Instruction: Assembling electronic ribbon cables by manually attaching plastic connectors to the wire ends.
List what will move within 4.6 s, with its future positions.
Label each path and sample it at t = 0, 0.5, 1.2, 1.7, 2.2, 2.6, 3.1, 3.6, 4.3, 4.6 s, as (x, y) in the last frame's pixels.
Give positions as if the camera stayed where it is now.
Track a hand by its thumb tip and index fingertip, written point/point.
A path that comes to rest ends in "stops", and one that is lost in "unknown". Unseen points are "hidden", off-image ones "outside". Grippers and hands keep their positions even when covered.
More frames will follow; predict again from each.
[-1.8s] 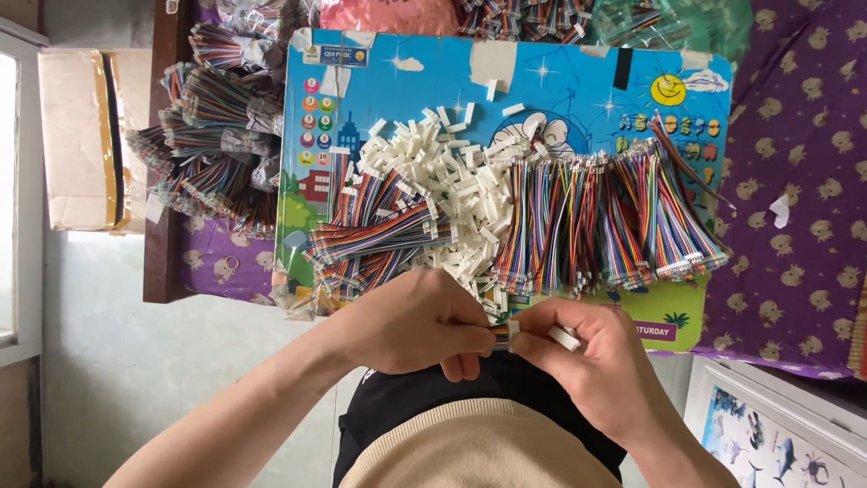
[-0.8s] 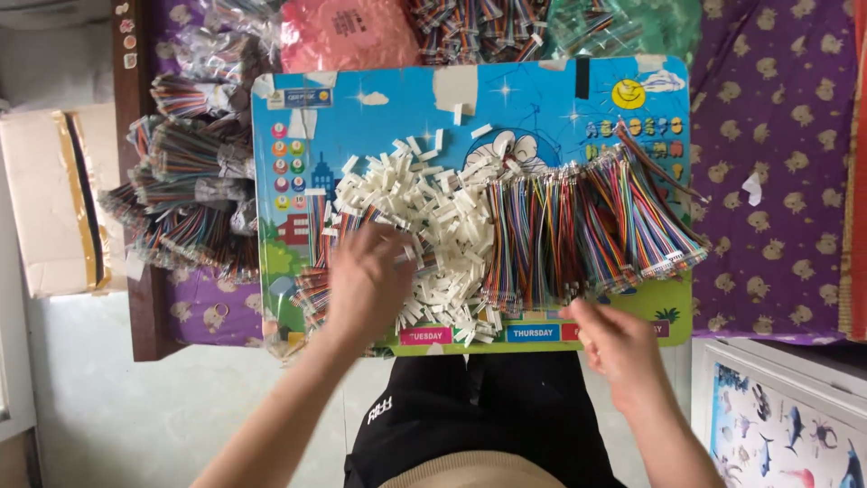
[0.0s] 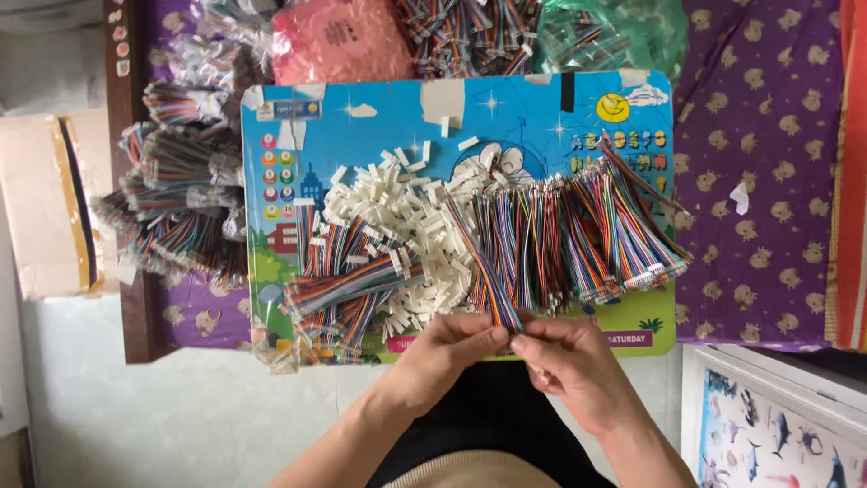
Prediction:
multicolored ribbon cable: (482, 264) (476, 312) (430, 406) (388, 374) (415, 397) (422, 410) (424, 417) (402, 410) (401, 404) (393, 402)
white plastic connector: hidden hidden hidden hidden hidden (499, 321) (514, 346) (487, 362) (489, 371) (483, 374)
handful of white plastic connectors: hidden (562, 364) (511, 348) (478, 332) (510, 352) (516, 339) (522, 349) (524, 352) (526, 357) (530, 357)
left hand: (507, 339)/(519, 349) (442, 245)/(466, 239) (471, 347)/(481, 357) (428, 315)/(438, 329) (452, 363)/(465, 370) (469, 382)/(478, 392) (480, 398)/(486, 409) (461, 395)/(462, 409) (462, 395)/(456, 411) (460, 396)/(452, 411)
right hand: (511, 348)/(502, 346) (513, 380)/(541, 402) (478, 308)/(461, 321) (484, 283)/(443, 275) (481, 331)/(464, 318) (485, 355)/(472, 326) (500, 361)/(486, 342) (501, 368)/(488, 355) (500, 375)/(489, 362) (491, 377)/(480, 367)

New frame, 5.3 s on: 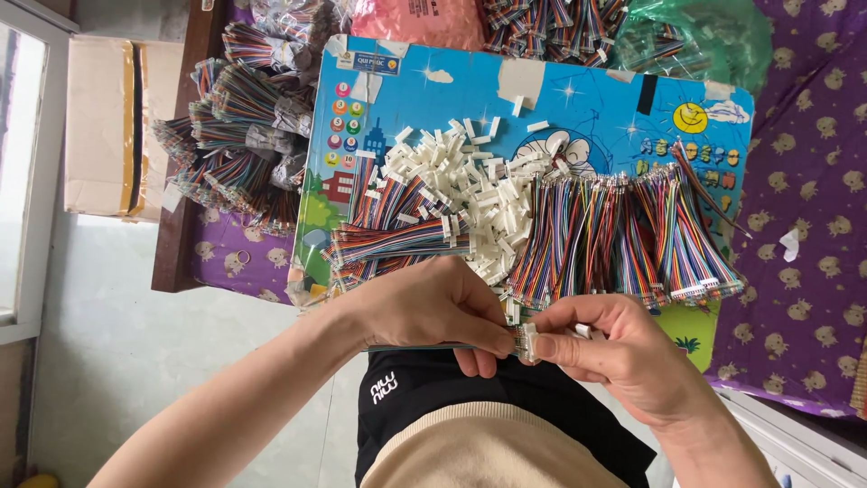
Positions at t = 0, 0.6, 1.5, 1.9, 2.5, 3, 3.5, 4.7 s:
multicolored ribbon cable: (436, 347) (434, 351) (434, 352) (436, 352) (448, 356) (451, 361) (449, 358) (411, 355)
white plastic connector: (528, 340) (523, 346) (525, 339) (529, 329) (544, 331) (539, 329) (547, 342) (534, 325)
left hand: (509, 346)/(498, 362) (505, 354)/(500, 366) (507, 348)/(492, 367) (508, 340)/(500, 358) (525, 322)/(522, 344) (529, 346)/(525, 362) (524, 358)/(520, 372) (530, 333)/(509, 355)
right hand: (533, 344)/(528, 333) (527, 351)/(520, 343) (535, 343)/(524, 333) (542, 332)/(525, 309) (550, 319)/(530, 305) (549, 337)/(536, 324) (562, 346)/(542, 329) (535, 331)/(533, 330)

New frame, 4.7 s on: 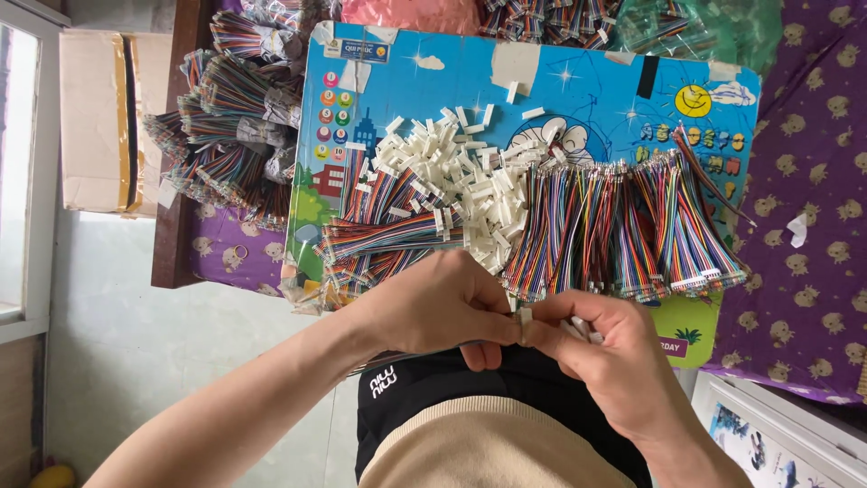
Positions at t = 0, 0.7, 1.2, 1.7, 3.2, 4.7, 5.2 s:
multicolored ribbon cable: (400, 355) (482, 305) (387, 251) (386, 236) stops
multicolored ribbon cable: hidden hidden hidden (565, 236) (505, 331) (456, 333) (446, 333)
white plastic connector: (526, 323) (528, 301) hidden hidden hidden hidden hidden
handful of white plastic connectors: (581, 329) (575, 306) hidden hidden hidden (548, 350) (571, 313)
left hand: (520, 332)/(498, 355) (507, 312)/(487, 335) (478, 260)/(465, 288) (552, 302)/(535, 309) (554, 297)/(550, 313) (520, 311)/(525, 330) (515, 323)/(513, 340)
right hand: (528, 328)/(525, 327) (533, 313)/(531, 301) (547, 288)/(539, 285) (573, 298)/(573, 313) (550, 250)/(529, 260) (539, 322)/(510, 280) (535, 324)/(516, 309)

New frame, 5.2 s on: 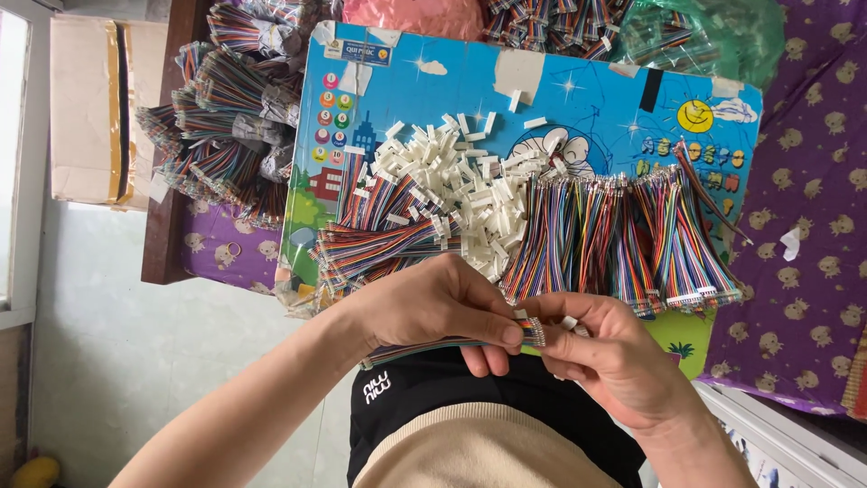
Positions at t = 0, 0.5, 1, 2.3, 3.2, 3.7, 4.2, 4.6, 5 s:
multicolored ribbon cable: (447, 343) (440, 342) (439, 341) (415, 355) (495, 324) (485, 322) (477, 314) (424, 283) (435, 282)
white plastic connector: hidden (543, 323) (540, 332) (528, 319) (521, 324) (528, 323) (512, 314) (491, 276) (473, 243)
handful of white plastic connectors: (573, 325) (590, 323) (597, 326) (584, 329) (573, 330) (582, 330) (571, 319) hidden hidden
left hand: (519, 337)/(515, 353) (515, 339)/(508, 357) (517, 340)/(502, 360) (514, 333)/(504, 354) (508, 330)/(484, 361) (506, 330)/(487, 355) (488, 307)/(472, 318) (467, 250)/(466, 226) (546, 302)/(538, 297)
right hand: (536, 335)/(518, 319) (555, 335)/(539, 318) (551, 337)/(537, 325) (530, 329)/(529, 319) (521, 331)/(519, 317) (528, 334)/(525, 316) (533, 311)/(529, 303) (550, 303)/(578, 297) (565, 295)/(563, 297)

